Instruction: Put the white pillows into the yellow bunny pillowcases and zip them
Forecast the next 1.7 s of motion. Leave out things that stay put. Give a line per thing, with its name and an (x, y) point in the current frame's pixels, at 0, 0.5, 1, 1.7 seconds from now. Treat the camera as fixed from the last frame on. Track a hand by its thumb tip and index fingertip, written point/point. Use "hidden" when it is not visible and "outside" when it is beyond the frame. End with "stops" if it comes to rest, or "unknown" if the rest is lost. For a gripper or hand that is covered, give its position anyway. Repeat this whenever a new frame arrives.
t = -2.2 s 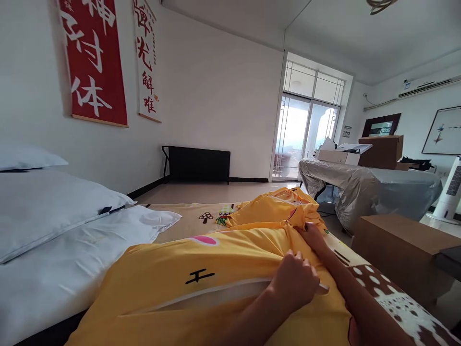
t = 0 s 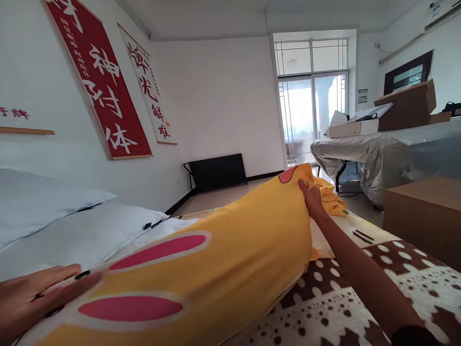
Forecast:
pillow in yellow bunny pillowcase: (198, 267) (207, 259) (220, 240) (215, 217)
right hand: (301, 180)/(297, 184) (302, 221)/(302, 229) (302, 219)/(300, 232) (305, 247)/(307, 249)

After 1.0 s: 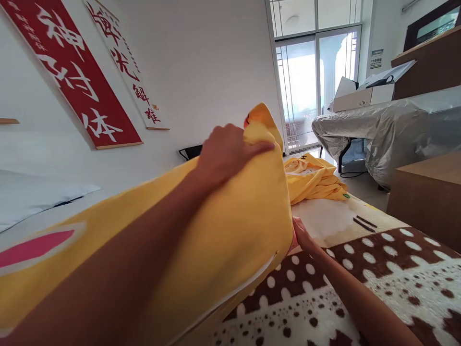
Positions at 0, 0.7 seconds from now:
pillow in yellow bunny pillowcase: (176, 250) (160, 224)
left hand: (273, 148)/(244, 155) (168, 80)/(158, 104)
right hand: (291, 213)/(289, 226) (294, 245)/(297, 245)

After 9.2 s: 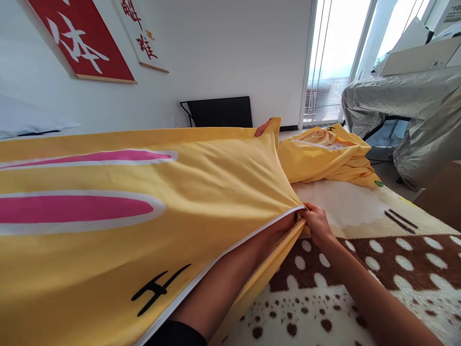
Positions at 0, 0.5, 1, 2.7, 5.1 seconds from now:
pillow in yellow bunny pillowcase: (144, 221) (143, 222) (140, 257) (225, 266) (243, 234)
right hand: (298, 209)/(295, 209) (295, 205)/(292, 205) (287, 218)/(284, 209) (355, 252)/(359, 251) unknown

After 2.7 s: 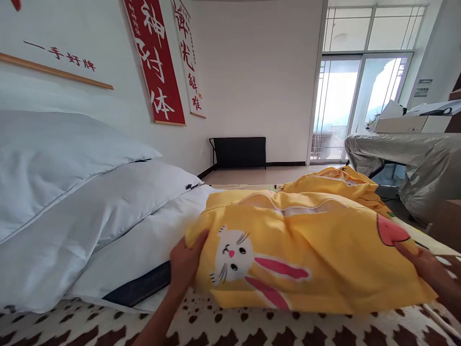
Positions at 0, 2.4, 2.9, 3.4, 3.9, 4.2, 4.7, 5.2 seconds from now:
pillow in yellow bunny pillowcase: (299, 250) (290, 243) (295, 251) (302, 261) (299, 254) (302, 255) (298, 262) (301, 251)
left hand: (211, 233)/(207, 237) (211, 193)/(210, 201) unknown

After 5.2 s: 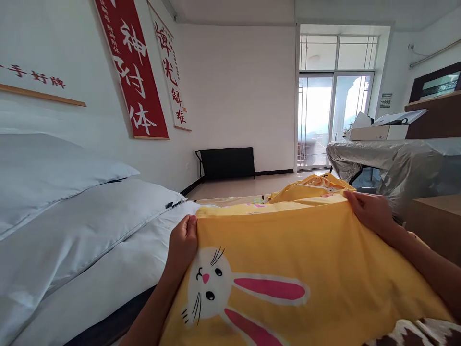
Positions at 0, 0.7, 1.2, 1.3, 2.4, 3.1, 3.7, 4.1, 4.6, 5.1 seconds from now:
pillow in yellow bunny pillowcase: (281, 269) (278, 217) (278, 218) (277, 217) (275, 213) (272, 210) stops
left hand: (197, 216)/(196, 230) (229, 260)/(232, 261) (227, 261)/(232, 258) (227, 261)/(233, 256) (227, 259)/(230, 266) (242, 253)/(246, 254) (338, 253)/(344, 246) (340, 255)/(346, 247) (357, 255)/(354, 256) (358, 244)/(359, 250)
right hand: (347, 194)/(355, 210) (335, 233)/(337, 238) (239, 263)/(237, 269) (239, 267)/(236, 271) (283, 263)/(274, 259) (365, 244)/(358, 242) (358, 229)/(360, 236) (354, 237)/(358, 249) (363, 241)/(364, 253) (362, 242)/(365, 255)

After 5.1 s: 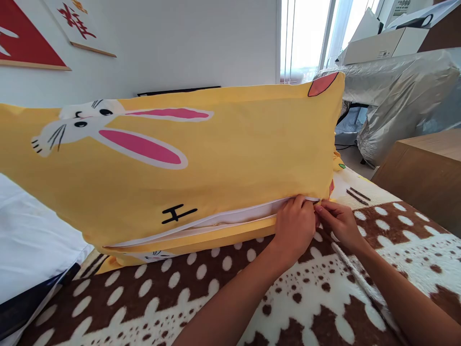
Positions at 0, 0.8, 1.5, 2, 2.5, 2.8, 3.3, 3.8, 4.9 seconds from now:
pillow in yellow bunny pillowcase: (194, 173) (193, 174) (195, 171) (204, 172) (212, 167) (212, 169) (213, 168) (214, 168) (218, 169)
left hand: (311, 209)/(311, 214) (313, 210)/(315, 211) (280, 222)/(285, 226) (276, 219)/(279, 222) (256, 218)/(260, 218) (253, 215)/(257, 214) (261, 214)/(260, 219) (259, 217)/(259, 221) (245, 215)/(247, 220)
right hand: (316, 207)/(317, 221) (320, 203)/(320, 216) (320, 200)/(321, 214) (291, 205)/(286, 213) (283, 204)/(278, 206) (266, 206)/(257, 206) (265, 208)/(262, 214) (264, 209)/(262, 213) (266, 208)/(256, 208)

